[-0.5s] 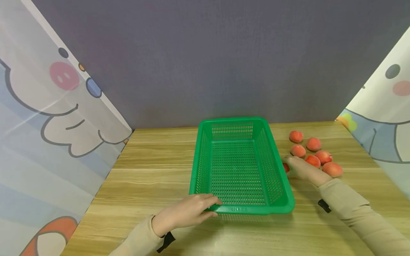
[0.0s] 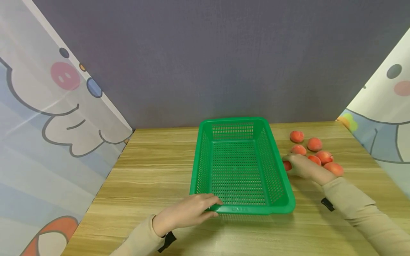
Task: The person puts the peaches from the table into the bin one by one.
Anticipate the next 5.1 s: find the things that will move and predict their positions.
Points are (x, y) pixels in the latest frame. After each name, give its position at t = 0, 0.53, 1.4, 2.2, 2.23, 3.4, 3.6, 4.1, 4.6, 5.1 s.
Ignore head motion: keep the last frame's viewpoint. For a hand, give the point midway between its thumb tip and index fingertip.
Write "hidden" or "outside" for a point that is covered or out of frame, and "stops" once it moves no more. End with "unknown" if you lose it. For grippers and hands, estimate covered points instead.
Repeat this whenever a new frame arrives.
red peach: hidden (292, 158) (292, 137) (268, 127) (267, 126) (226, 125) (222, 129) (217, 133) (216, 138) (215, 141)

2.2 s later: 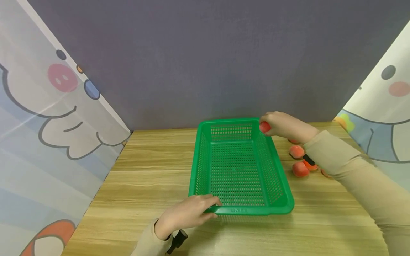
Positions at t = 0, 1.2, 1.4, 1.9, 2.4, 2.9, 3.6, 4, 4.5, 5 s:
red peach: (265, 127) (225, 126) (221, 130) (215, 135) (214, 139) (213, 142) stops
right hand: (266, 130) (222, 129) (219, 132) (214, 137) (212, 142) (211, 143) stops

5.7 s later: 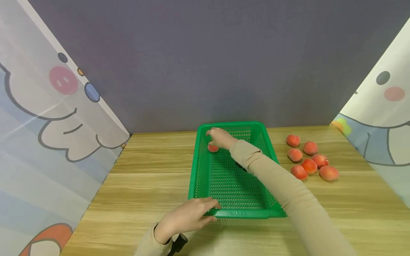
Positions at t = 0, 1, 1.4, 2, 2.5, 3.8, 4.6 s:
right hand: (206, 141) (215, 141) (221, 140) (235, 141) (253, 143) (290, 152) (295, 165)

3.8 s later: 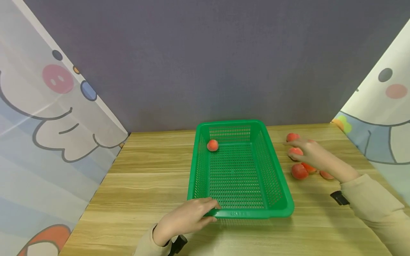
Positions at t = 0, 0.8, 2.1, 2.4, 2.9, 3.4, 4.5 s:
red peach: (299, 171) (299, 171) (299, 171) (297, 173) (297, 171) (299, 166) (299, 149)
right hand: (291, 151) (296, 165) (313, 146) (315, 148) (299, 173) (301, 166) (302, 152)

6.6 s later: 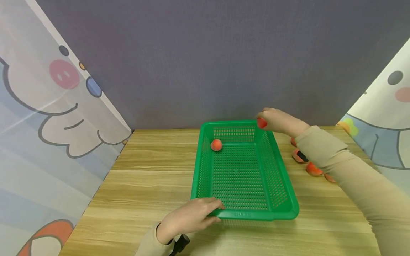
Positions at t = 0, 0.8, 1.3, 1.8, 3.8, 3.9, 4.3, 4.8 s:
red peach: (263, 122) (239, 129) (230, 135) (221, 144) (215, 157) stops
right hand: (260, 124) (239, 132) (230, 139) (219, 148) (212, 161) stops

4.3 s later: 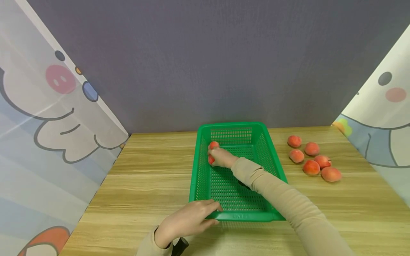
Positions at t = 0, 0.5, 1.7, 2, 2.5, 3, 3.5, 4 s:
right hand: (209, 163) (208, 163) (206, 158) (206, 156) (207, 154) (214, 145) (224, 137) (242, 131)

